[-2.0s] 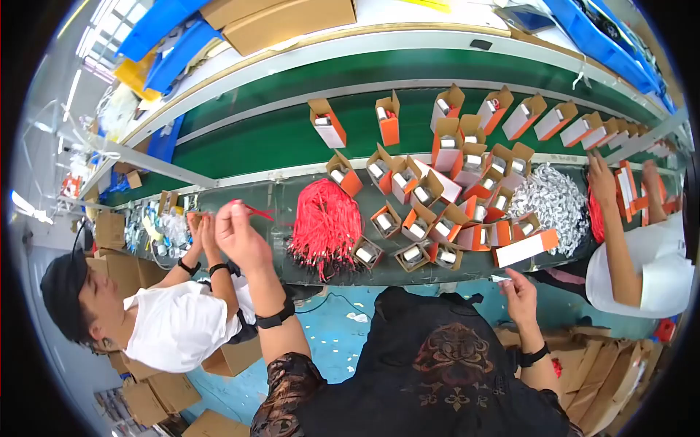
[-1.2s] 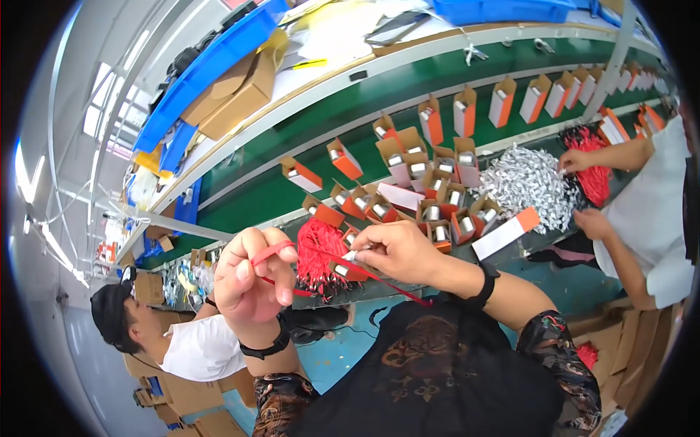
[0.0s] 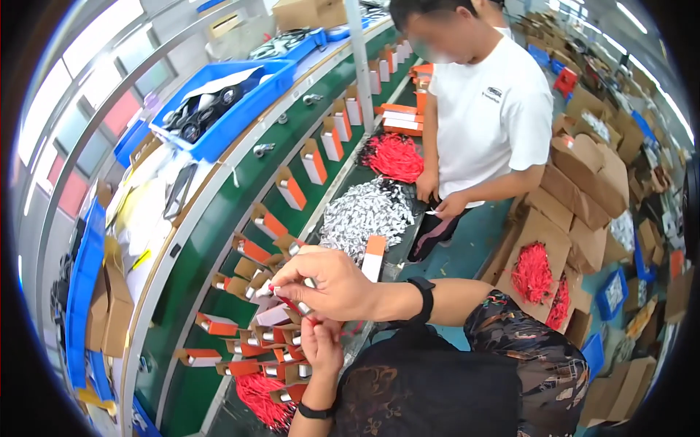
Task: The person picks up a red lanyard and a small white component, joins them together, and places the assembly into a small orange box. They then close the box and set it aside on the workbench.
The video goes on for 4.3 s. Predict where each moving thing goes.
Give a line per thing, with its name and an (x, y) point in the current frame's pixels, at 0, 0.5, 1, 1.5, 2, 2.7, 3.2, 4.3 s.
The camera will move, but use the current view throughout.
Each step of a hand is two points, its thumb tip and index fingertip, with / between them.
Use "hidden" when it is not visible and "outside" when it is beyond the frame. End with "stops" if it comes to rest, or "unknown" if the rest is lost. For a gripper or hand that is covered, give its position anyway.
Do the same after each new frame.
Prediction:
red lanyard: (297, 308) (323, 319) (327, 331) (333, 339) (338, 323) (323, 335) (329, 330) (283, 357)
small white cable: (266, 290) (302, 294) (309, 322) (314, 316) (319, 308) (320, 344) (324, 337) (281, 363)
left hand: (317, 328)/(322, 308) (332, 333)/(344, 336) (352, 343)/(361, 352) (317, 351)/(316, 353) (348, 343)/(349, 337) (334, 336)/(337, 336) (339, 344)/(342, 342) (287, 361)/(279, 358)
right hand: (284, 292)/(281, 287) (312, 285)/(308, 286) (314, 309)/(313, 315) (362, 340)/(354, 333) (326, 305)/(322, 296) (329, 331)/(322, 333) (337, 334)/(329, 324) (288, 357)/(283, 350)

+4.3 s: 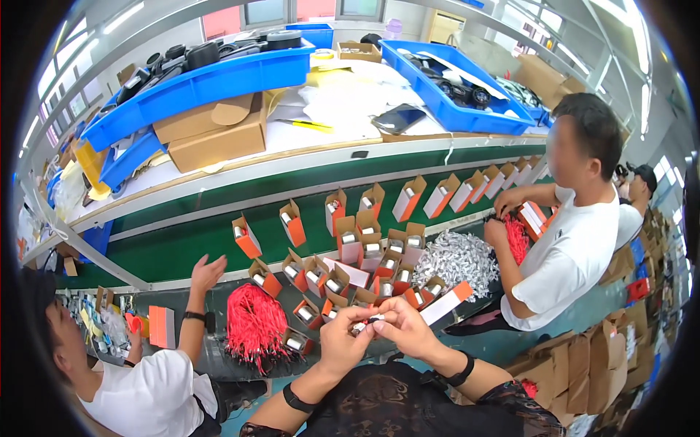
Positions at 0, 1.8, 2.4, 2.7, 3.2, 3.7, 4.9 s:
red lanyard: hidden hidden hidden (215, 300) (245, 347) (374, 364) (418, 302)
left hand: (375, 326)/(371, 319) (285, 366)/(278, 363) (248, 286)/(245, 285) (203, 288)/(204, 284) (160, 360)/(170, 352) (356, 349)/(365, 348) (426, 305)/(410, 276)
right hand: (379, 323)/(375, 313) (367, 199)/(367, 197) (442, 301)/(442, 297) (461, 309)/(461, 308) (461, 300)/(462, 298) (443, 279)/(446, 277) (444, 283)/(441, 275)

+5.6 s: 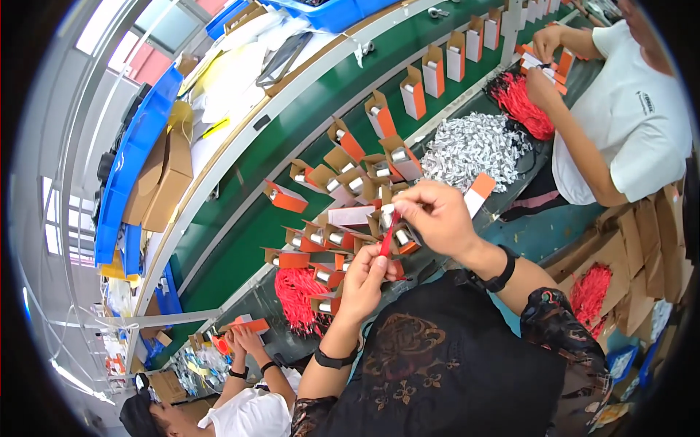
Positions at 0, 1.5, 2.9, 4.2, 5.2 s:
red lanyard: (388, 238) (401, 288) (389, 294) (354, 253) hidden
small white cable: (389, 209) (382, 274) (390, 306) (349, 257) hidden
left hand: (384, 256)/(388, 245) (368, 253)/(382, 250) (377, 277)/(375, 269) (360, 268)/(369, 250) (334, 305)/(332, 298)
right hand: (402, 204)/(398, 205) (390, 271)/(391, 264) (402, 301)/(399, 296) (372, 269)/(355, 253) (383, 112)/(385, 113)

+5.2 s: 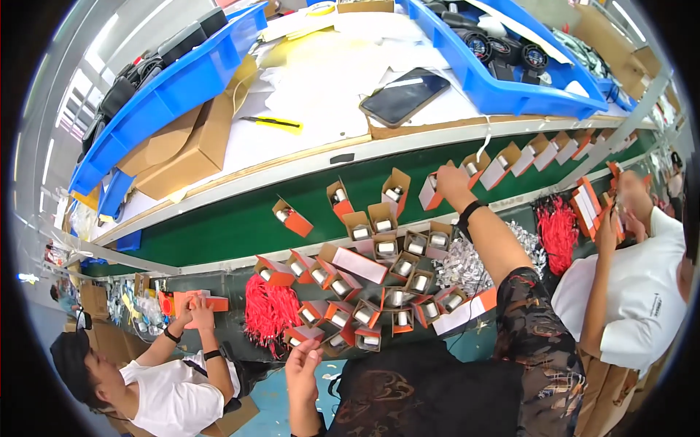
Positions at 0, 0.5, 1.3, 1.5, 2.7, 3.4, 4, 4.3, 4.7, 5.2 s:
red lanyard: hidden hidden hidden hidden (245, 291) (204, 361) (292, 381) (319, 379) (370, 376) (337, 363)
small white cable: hidden hidden hidden hidden (469, 327) (311, 354) (319, 383) (326, 383) (350, 390) (425, 350)
left hand: (314, 351)/(312, 341) (302, 363)/(302, 353) (349, 369)/(347, 358) (338, 379)/(335, 370) (243, 287)/(243, 285) (182, 353)/(179, 339) (230, 391)/(242, 363) (308, 375)/(309, 360) (378, 379)/(390, 363) (300, 352)/(313, 354)
right hand: (443, 179)/(443, 179) (434, 189)/(433, 184) (482, 269)/(487, 265) (492, 264)/(492, 261) (478, 333)/(474, 327) (327, 369)/(322, 352) (304, 388)/(303, 380) (334, 386)/(339, 380) (360, 394)/(367, 385) (426, 354)/(427, 349)

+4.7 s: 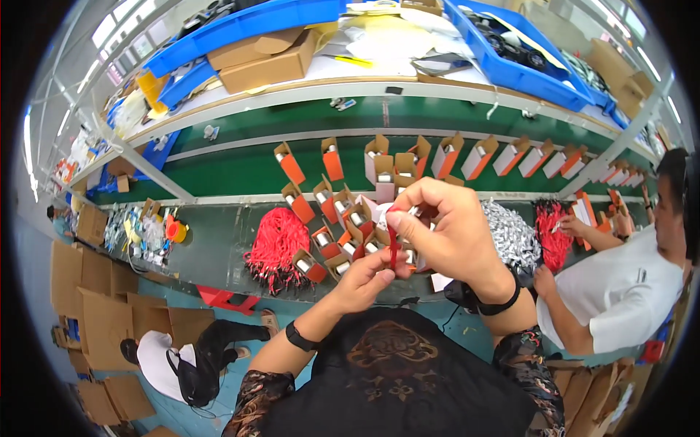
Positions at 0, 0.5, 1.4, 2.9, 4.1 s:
red lanyard: (393, 243) (357, 248) (374, 247) (386, 246) (354, 250)
small white cable: (386, 216) (433, 266) (371, 243) hidden (347, 244)
left hand: (392, 272)/(404, 260) (327, 229)/(338, 233) (372, 251)/(351, 218) (380, 261)/(379, 259) (348, 259)/(347, 253)
right hand: (395, 218)/(401, 214) (434, 268)/(434, 266) (382, 253)/(378, 247) (398, 250)/(396, 245) (361, 254)/(352, 244)

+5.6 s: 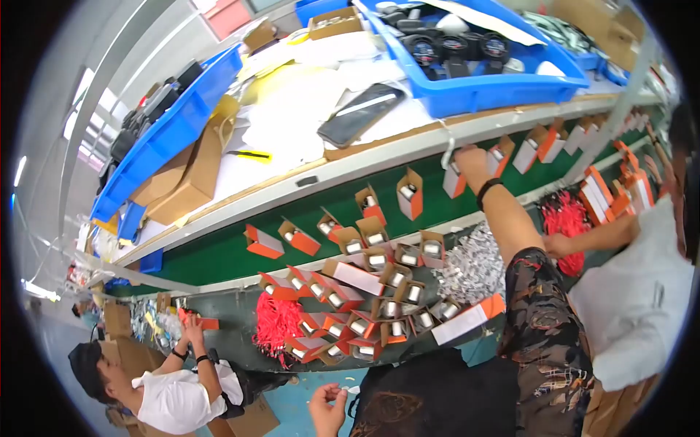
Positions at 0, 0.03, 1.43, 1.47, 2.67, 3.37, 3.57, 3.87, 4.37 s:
red lanyard: hidden hidden hidden hidden hidden (199, 336) (223, 362) (269, 400) (404, 378)
small white cable: hidden hidden hidden hidden hidden hidden hidden (498, 271) (494, 288)
left hand: (341, 391)/(337, 386) (340, 393)/(337, 389) (341, 378)/(339, 368) (342, 379)/(339, 369) (275, 292)/(271, 289) (164, 340)/(172, 332) (158, 355)/(167, 345) (205, 381)/(213, 378) (395, 374)/(403, 368)
right hand: (462, 158)/(464, 159) (460, 159)/(462, 159) (492, 279)/(501, 273) (489, 277)/(499, 271) (517, 277)/(519, 276) (502, 272)/(506, 264) (495, 267)/(504, 259) (502, 264)/(502, 263) (487, 291)/(487, 291)

